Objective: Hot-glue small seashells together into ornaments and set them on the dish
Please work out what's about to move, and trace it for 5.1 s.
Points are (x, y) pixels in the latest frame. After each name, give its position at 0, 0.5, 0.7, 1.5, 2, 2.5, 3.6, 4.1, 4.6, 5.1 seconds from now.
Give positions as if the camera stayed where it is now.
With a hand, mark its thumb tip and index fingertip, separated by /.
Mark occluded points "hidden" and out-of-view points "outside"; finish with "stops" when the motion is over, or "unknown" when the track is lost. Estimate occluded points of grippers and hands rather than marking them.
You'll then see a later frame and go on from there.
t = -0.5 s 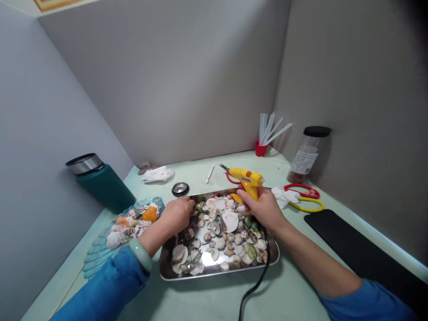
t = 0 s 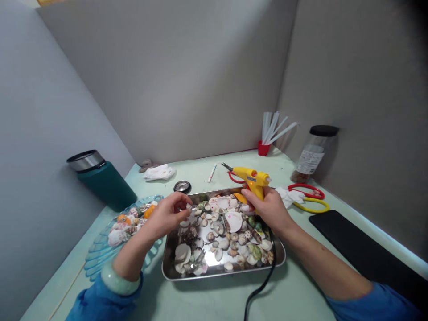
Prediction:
yellow hot glue gun: (253, 178) (251, 181) (250, 180) (250, 181) (250, 181) (248, 182) (225, 196) (234, 190) stops
small pale seashell: hidden hidden hidden hidden (193, 220) (194, 216) (206, 220) (190, 225) hidden hidden
left hand: (190, 210)/(191, 206) (196, 220)/(199, 216) (201, 226)/(207, 222) (188, 221)/(190, 226) (192, 217)/(194, 216) (195, 215)/(194, 213) (205, 221)/(208, 222) (188, 225)/(193, 229) (181, 222)/(183, 231) (186, 224)/(187, 231)
right hand: (243, 190)/(243, 187) (239, 192)/(241, 191) (239, 192)/(240, 190) (239, 193)/(241, 191) (239, 193)/(241, 192) (238, 197)/(239, 194) (211, 214)/(213, 212) (219, 203)/(222, 200) (223, 202)/(225, 200) (223, 202)/(225, 198)

